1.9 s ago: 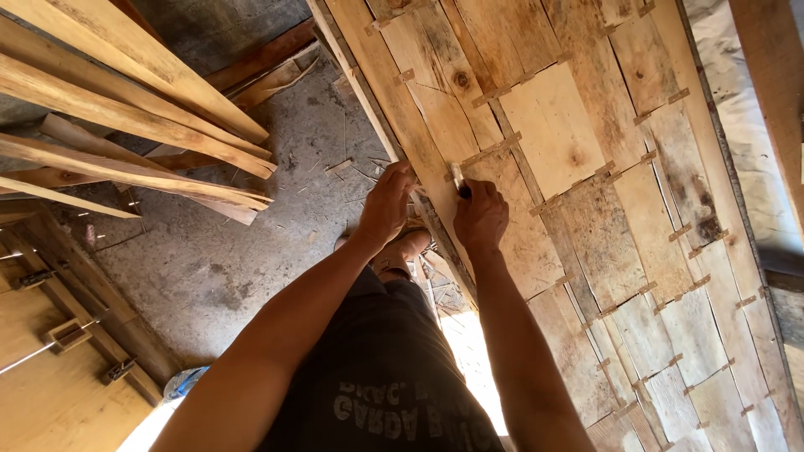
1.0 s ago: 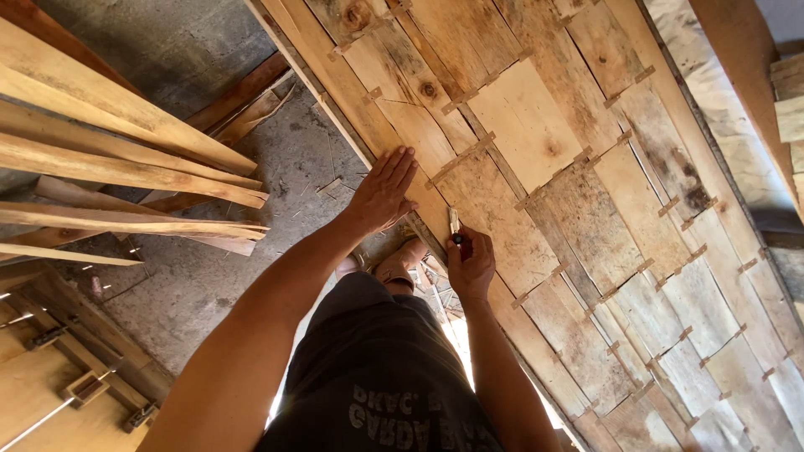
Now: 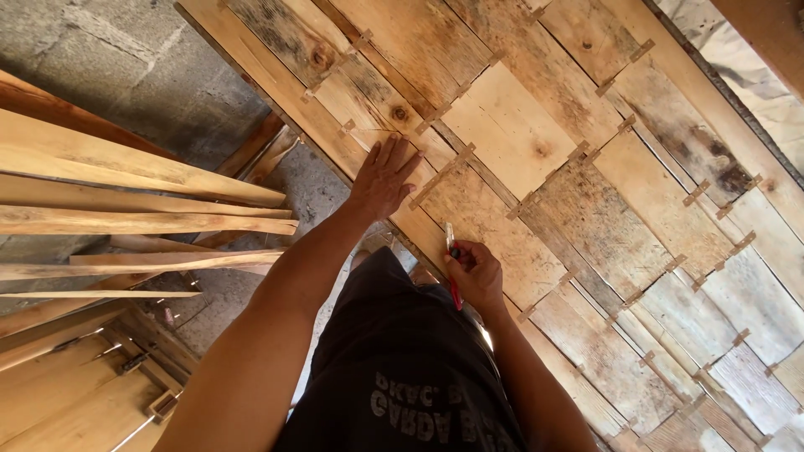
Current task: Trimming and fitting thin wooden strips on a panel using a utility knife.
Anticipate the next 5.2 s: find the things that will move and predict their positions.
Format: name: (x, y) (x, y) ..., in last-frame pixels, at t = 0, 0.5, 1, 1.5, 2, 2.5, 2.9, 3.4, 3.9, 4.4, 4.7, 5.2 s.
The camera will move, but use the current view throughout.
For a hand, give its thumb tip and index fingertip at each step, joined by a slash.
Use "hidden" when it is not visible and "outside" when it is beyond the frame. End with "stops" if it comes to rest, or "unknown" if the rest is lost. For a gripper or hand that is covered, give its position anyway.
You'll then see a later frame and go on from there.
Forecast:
red utility knife: (454, 261) (455, 258) (458, 251) (460, 235) (459, 232) (441, 249) (431, 252) (432, 251) (434, 257) (427, 258) stops
thin wood sliver: hidden hidden hidden (170, 16) (170, 16) (164, 53) (161, 80) hidden hidden hidden hidden hidden
left hand: (415, 185)/(421, 149) (403, 187)/(396, 138) (361, 157)/(352, 105) (292, 102)/(270, 62) (250, 82)/(260, 59) (234, 62)/(240, 60) (235, 57)/(241, 55) (246, 119)/(242, 115) (326, 70)/(323, 21) (317, 60)/(308, 14) (313, 61)/(319, 25) (313, 57)/(317, 20)
right hand: (449, 258)/(456, 247) (453, 246)/(460, 240) (460, 237)/(472, 234) (462, 223)/(473, 220) (462, 218)/(473, 215) (443, 235)/(456, 233) (433, 240)/(447, 239) (433, 239)/(448, 239) (436, 245)/(451, 246) (430, 246)/(445, 246) stops

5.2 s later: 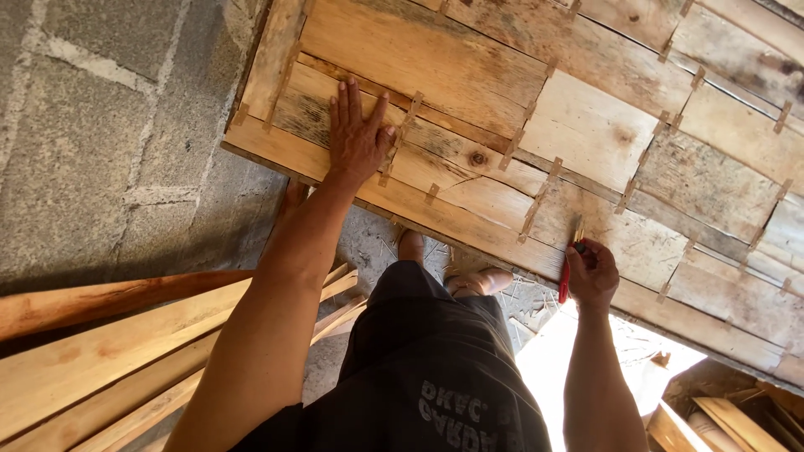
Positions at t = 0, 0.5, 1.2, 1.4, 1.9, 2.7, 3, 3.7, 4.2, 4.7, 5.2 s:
red utility knife: (570, 261) (562, 262) (581, 226) (565, 231) (443, 187) (402, 160) (402, 162) (395, 156) (393, 152) (378, 146) (423, 149)
left hand: (392, 123)/(382, 87) (380, 129)/(388, 98) (375, 139)/(322, 100) (386, 145)/(320, 96) (373, 139)/(351, 87) (368, 138)/(355, 90) (369, 138)/(356, 91) (368, 138)/(354, 90) (362, 130)/(353, 87) stops
right hand: (570, 249)/(581, 242) (561, 252)/(568, 243) (580, 208)/(568, 197) (562, 207)/(552, 195) (440, 161)/(444, 159) (397, 148)/(415, 146) (397, 152)/(414, 147) (392, 145)/(406, 145) (389, 143)/(401, 142) (374, 139)/(385, 139) (423, 131)/(433, 130)

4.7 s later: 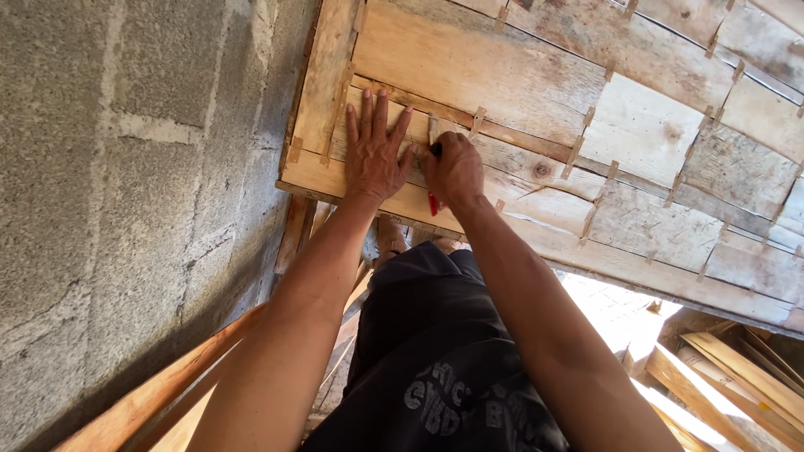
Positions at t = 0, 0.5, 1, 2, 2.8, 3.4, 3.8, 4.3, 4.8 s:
red utility knife: (435, 161) (483, 162) (486, 185) (459, 170) (465, 169) (460, 174) (476, 164) (482, 161) (474, 154)
left hand: (416, 145)/(409, 101) (415, 145)/(408, 104) (458, 126)/(467, 121) (421, 162)/(409, 120) (421, 161)/(410, 115) (423, 161)/(413, 114) (425, 157)/(413, 114) (449, 154)/(449, 127) (464, 122)/(464, 122)
right hand: (430, 153)/(441, 152) (486, 144)/(493, 142) (493, 161)/(496, 157) (456, 163)/(470, 157) (460, 163)/(474, 159) (455, 163)/(469, 159) (471, 164)/(486, 152) (475, 162)/(487, 142) (468, 156)/(482, 143)

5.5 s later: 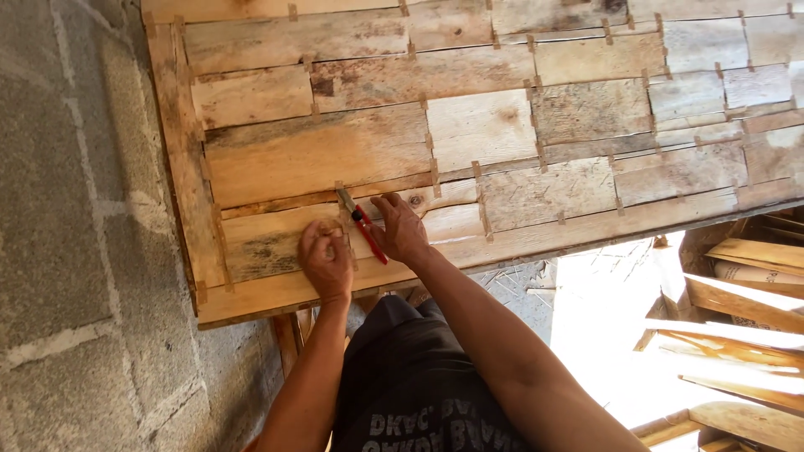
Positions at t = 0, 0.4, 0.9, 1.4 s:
red utility knife: (362, 225) (362, 225) (344, 219) (392, 196)
left hand: (338, 232)/(337, 239) (356, 232)/(342, 234) (358, 222)/(344, 223) (402, 200)/(382, 196)
right hand: (369, 229)/(376, 196) (413, 211)/(420, 189) (424, 233)/(427, 210) (499, 238)/(493, 212)

